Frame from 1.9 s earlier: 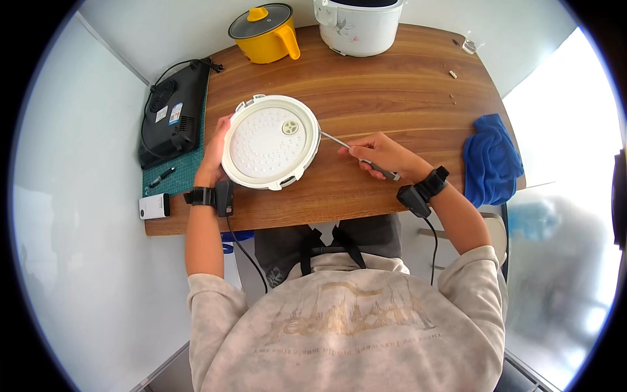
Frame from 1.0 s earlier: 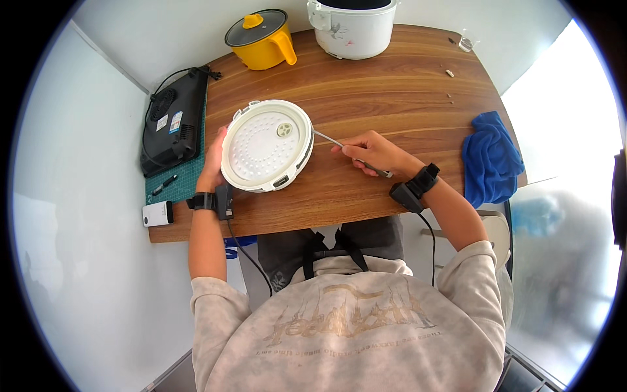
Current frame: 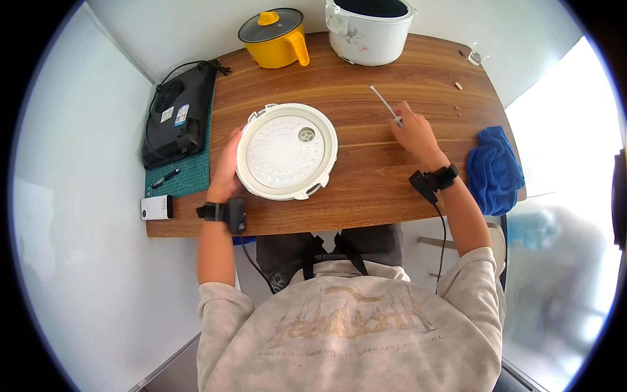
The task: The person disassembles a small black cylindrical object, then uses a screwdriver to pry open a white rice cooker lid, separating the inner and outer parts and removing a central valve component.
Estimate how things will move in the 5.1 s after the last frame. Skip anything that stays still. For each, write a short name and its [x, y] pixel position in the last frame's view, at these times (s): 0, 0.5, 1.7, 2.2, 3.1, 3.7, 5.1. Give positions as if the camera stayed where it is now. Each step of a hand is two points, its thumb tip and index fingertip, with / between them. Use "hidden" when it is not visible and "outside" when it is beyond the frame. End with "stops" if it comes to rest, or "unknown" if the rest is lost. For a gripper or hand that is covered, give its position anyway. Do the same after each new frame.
dimpled inner lid plate: [286, 151] [299, 150] [303, 147] [382, 95] [434, 115] [433, 112] [425, 116]
white outer lid shell: [288, 153] [299, 153] stops
left hand: [240, 130]/[255, 126] [245, 135]/[260, 127] [244, 138]/[265, 128] [256, 143]/[261, 133] stops
right hand: [389, 121]/[396, 114] [398, 117]/[403, 110] [338, 119]/[345, 110] [443, 91]/[433, 79] [462, 140]/[458, 125] [442, 146]/[435, 131] [323, 145]/[312, 129]

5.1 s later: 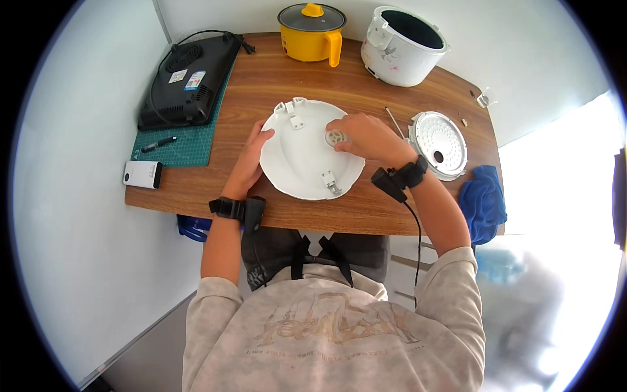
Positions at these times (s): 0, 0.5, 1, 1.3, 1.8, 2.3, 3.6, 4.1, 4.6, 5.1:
white outer lid shell: [312, 149] [311, 151] [312, 149] [311, 151] [310, 155] [310, 156] [310, 156] [312, 155] [307, 143] [259, 108]
white sealing ring: [335, 137] [337, 139] [335, 138] [336, 141] [336, 145] [337, 145] [339, 143] [382, 140] [380, 151] [381, 151]
left hand: [272, 129]/[278, 120] [270, 127]/[280, 120] [270, 126]/[280, 120] [269, 125]/[281, 121] [269, 125]/[283, 125] [268, 124]/[284, 126] [268, 124]/[283, 126] [266, 125]/[285, 126] [255, 124]/[273, 122] [224, 125]/[231, 117]
right hand: [340, 149]/[331, 130] [340, 149]/[333, 132] [341, 148]/[331, 134] [342, 153]/[332, 137] [340, 156]/[334, 138] [339, 156]/[333, 138] [340, 154]/[335, 132] [377, 144]/[382, 130] [376, 162]/[380, 135] [386, 212]/[390, 175]

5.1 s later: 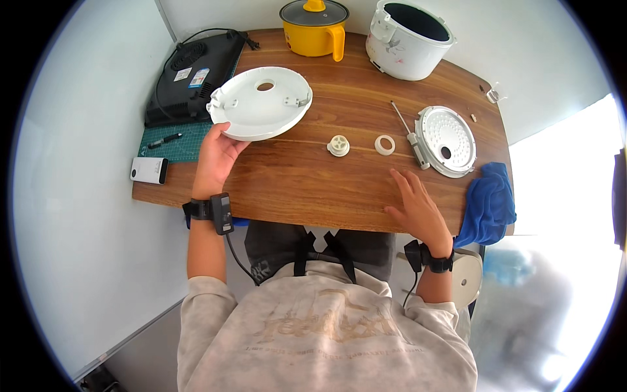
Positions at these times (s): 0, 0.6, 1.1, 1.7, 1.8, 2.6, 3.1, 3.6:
white outer lid shell: [261, 103] [273, 99] stops
white steam valve: [338, 145] [338, 145] [338, 145] [338, 145] [338, 145] [374, 105] [370, 118] [374, 108]
left hand: [227, 120]/[235, 112] [243, 116]/[245, 107] [230, 123]/[237, 121] [288, 163]/[288, 158] [313, 163]/[311, 149] [367, 103]/[363, 106] [362, 110]/[356, 117] [365, 118]/[356, 96]
right hand: [391, 209]/[395, 170] [393, 209]/[397, 180] [393, 209]/[397, 183] [416, 168]/[421, 155] [409, 166]/[414, 154] [378, 92]/[366, 112] [373, 106]/[360, 114] [382, 110]/[377, 100]

